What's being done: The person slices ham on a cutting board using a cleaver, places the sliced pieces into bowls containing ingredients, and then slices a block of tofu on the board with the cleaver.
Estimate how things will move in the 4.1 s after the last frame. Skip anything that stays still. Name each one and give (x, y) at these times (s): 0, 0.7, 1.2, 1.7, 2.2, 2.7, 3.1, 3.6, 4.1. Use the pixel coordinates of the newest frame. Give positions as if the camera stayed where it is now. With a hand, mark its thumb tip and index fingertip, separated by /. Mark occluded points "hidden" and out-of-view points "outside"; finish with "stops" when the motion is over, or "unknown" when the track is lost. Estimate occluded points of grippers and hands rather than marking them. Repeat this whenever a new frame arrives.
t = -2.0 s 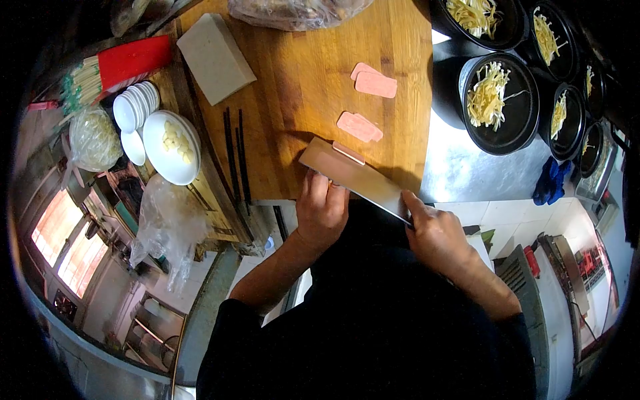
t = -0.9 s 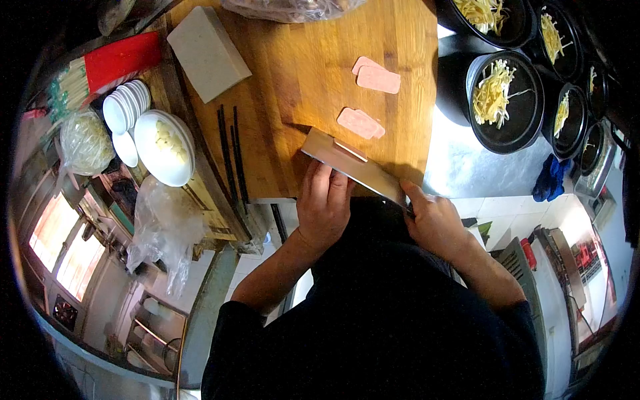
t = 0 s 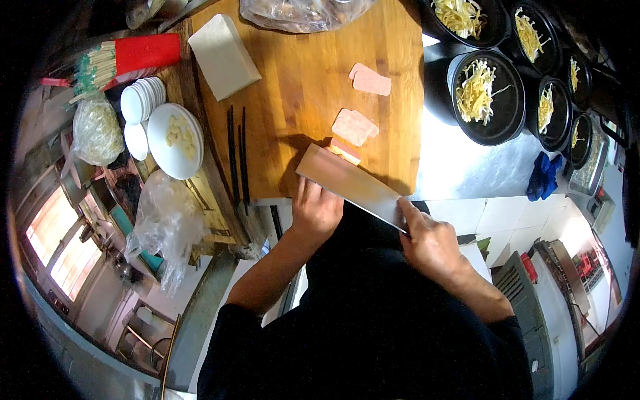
steel cleaver: (358, 188) (358, 182) (357, 183) (356, 183) (356, 182) (353, 182) (352, 178) (347, 174) (351, 170)
right hand: (404, 235)/(405, 198) (406, 229)/(405, 195) (404, 228)/(406, 192) (406, 225)/(406, 193) (405, 223)/(404, 194) (404, 229)/(403, 193) (404, 215)/(401, 192) (398, 219)/(397, 190) (395, 213)/(395, 185)

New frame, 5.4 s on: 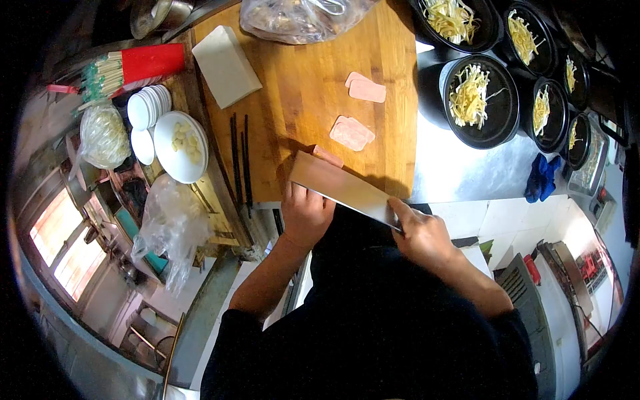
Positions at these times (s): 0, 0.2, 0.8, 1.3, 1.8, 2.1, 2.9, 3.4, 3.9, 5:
steel cleaver: (350, 190) (370, 187) (390, 174) (346, 187) (334, 183) (334, 183) (334, 183) (333, 180) (325, 174) (390, 155)
ham block in orange wrapper: (326, 158) (321, 172) (284, 163) (313, 157) (320, 158) (321, 158) (320, 158) (320, 158) (318, 160) (311, 170)
pink ham slice: (329, 155) (337, 158) (347, 133) stops
left hand: (328, 188)/(321, 171) (326, 186)/(318, 163) (286, 173)/(269, 149) (317, 188)/(313, 169) (318, 190)/(316, 173) (316, 191)/(315, 174) (315, 190)/(314, 175) (315, 188)/(313, 172) (320, 184)/(313, 168) (311, 185)/(290, 153)
right hand: (396, 231)/(395, 197) (407, 230)/(410, 206) (408, 220)/(413, 198) (397, 225)/(393, 192) (390, 218)/(382, 182) (389, 222)/(382, 184) (390, 212)/(382, 183) (387, 209)/(381, 181) (379, 204)/(372, 175) (412, 204)/(417, 181)

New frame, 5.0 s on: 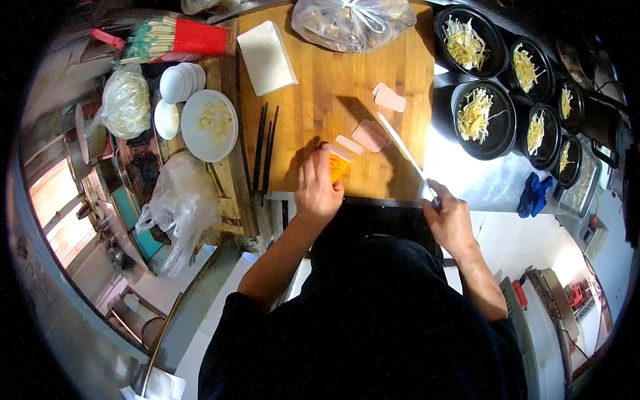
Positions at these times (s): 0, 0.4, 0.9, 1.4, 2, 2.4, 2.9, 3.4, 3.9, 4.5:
steel cleaver: (409, 158) (435, 166) (447, 181) (449, 190) (416, 202) (403, 200) (402, 199) (401, 199) (392, 190) (462, 200)
ham block in orange wrapper: (336, 165) (277, 151) (274, 162) stops
pink ham slice: (369, 137) (369, 137) (369, 136) (370, 133) (376, 173) (380, 169) stops
left hand: (335, 178)/(322, 145) (292, 161)/(271, 139) (361, 148)/(359, 132) (364, 149)/(361, 142) (370, 198)/(373, 180) (377, 200)/(380, 184) (376, 200)/(379, 185) (377, 200)/(378, 180) (378, 200)/(378, 181) (377, 181)/(375, 173)
right hand: (424, 202)/(430, 183) (443, 216)/(452, 196) (453, 221)/(460, 204) (457, 228)/(464, 210) (439, 238)/(444, 218) (429, 233)/(431, 216) (427, 234)/(429, 215) (424, 234)/(425, 217) (415, 225)/(419, 208) (455, 243)/(461, 231)

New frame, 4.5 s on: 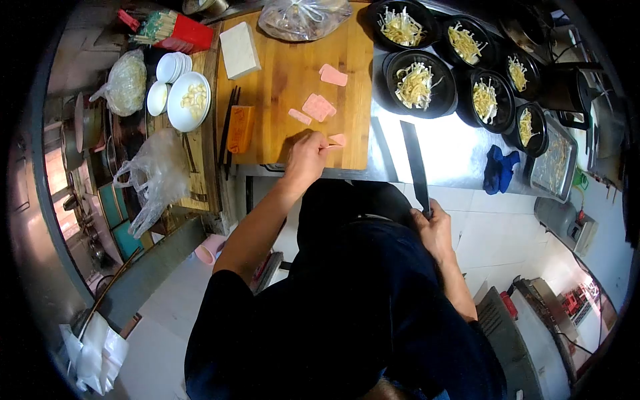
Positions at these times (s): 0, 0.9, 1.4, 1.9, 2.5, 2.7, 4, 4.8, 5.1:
steel cleaver: (416, 166) (452, 173) (437, 173) (419, 169) (414, 164) (404, 169) (371, 161) (350, 153) (390, 137)
pink ham slice: (336, 141) (400, 56) (399, 26) stops
pink ham slice: (334, 77) (334, 77) (334, 77) (339, 78) (345, 119) (339, 143) stops
left hand: (328, 148)/(327, 141) (400, 57)/(394, 55) (311, 74)/(306, 70) (327, 81)/(332, 73) (338, 115)/(336, 113) (329, 143)/(327, 139) (339, 169)/(340, 154) (341, 170)/(341, 151) (332, 157)/(326, 141)
right hand: (414, 210)/(420, 200) (437, 215)/(442, 208) (431, 215)/(437, 204) (420, 212)/(429, 199) (418, 210)/(426, 196) (416, 204)/(422, 188) (409, 186)/(404, 165) (394, 176)/(388, 159) (406, 173)/(408, 159)

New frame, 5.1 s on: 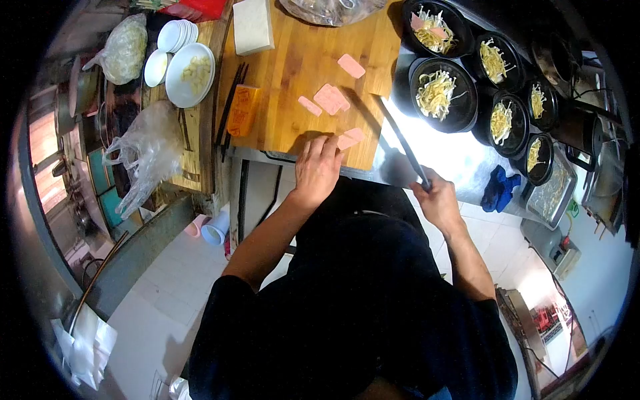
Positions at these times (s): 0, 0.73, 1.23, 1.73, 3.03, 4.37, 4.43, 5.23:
steel cleaver: (404, 144) (431, 176) (451, 191) (457, 212) (437, 198) (382, 168) (383, 167) (383, 162)
pink ham slice: (349, 139) (352, 134) (362, 136) (497, 68) (499, 73) stops
pink ham slice: (351, 66) (351, 66) (351, 66) hidden (362, 109) (357, 135) stops
left hand: (340, 155)/(336, 137) (355, 136)/(351, 130) (371, 138)/(370, 133) (519, 81)/(510, 70) (359, 109)/(352, 104) (355, 167)/(360, 151) stops
right hand: (415, 185)/(418, 170) (431, 216)/(439, 202) (442, 233)/(451, 220) (439, 247)/(449, 238) (430, 238)/(439, 224) (408, 202)/(411, 185) (410, 200)/(412, 183) (417, 193)/(415, 174)

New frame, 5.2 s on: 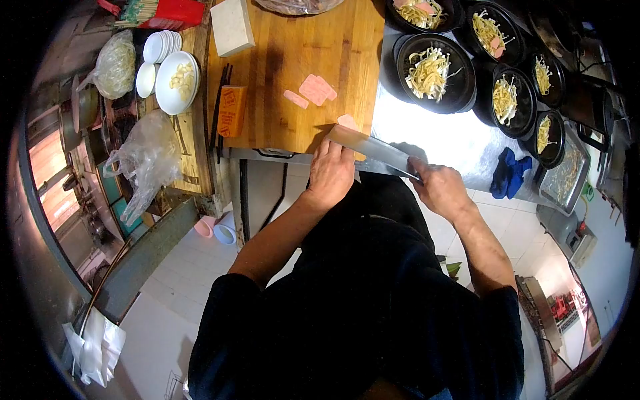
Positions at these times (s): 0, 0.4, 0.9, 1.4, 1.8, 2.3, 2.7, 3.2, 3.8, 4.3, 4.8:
steel cleaver: (377, 151) (377, 150) (358, 139) (426, 150) (432, 170) (442, 177) (443, 178) (453, 193) (456, 224) (445, 185) (436, 183)
pink ham slice: (347, 123) (347, 123) (347, 122) (349, 122) (351, 132) (346, 132) (350, 133) (358, 142) (551, 94) stops
left hand: (351, 156)/(351, 139) (350, 156)/(352, 138) (349, 157)/(351, 138) (343, 149)/(353, 137) (349, 122)/(355, 115) (344, 124)/(346, 119) (356, 141)/(353, 135) (376, 149)/(373, 143) (557, 68)/(547, 50) (307, 84)/(311, 73) (310, 98)/(313, 86)
right hand: (416, 182)/(413, 161) (420, 181)/(415, 158) (401, 168)/(396, 152) (434, 195)/(440, 179) (435, 215)/(442, 199) (440, 221)/(449, 205) (441, 222)/(450, 206) (446, 232)/(456, 218) (434, 254)/(441, 250) (438, 229)/(448, 216) (431, 229)/(443, 214)

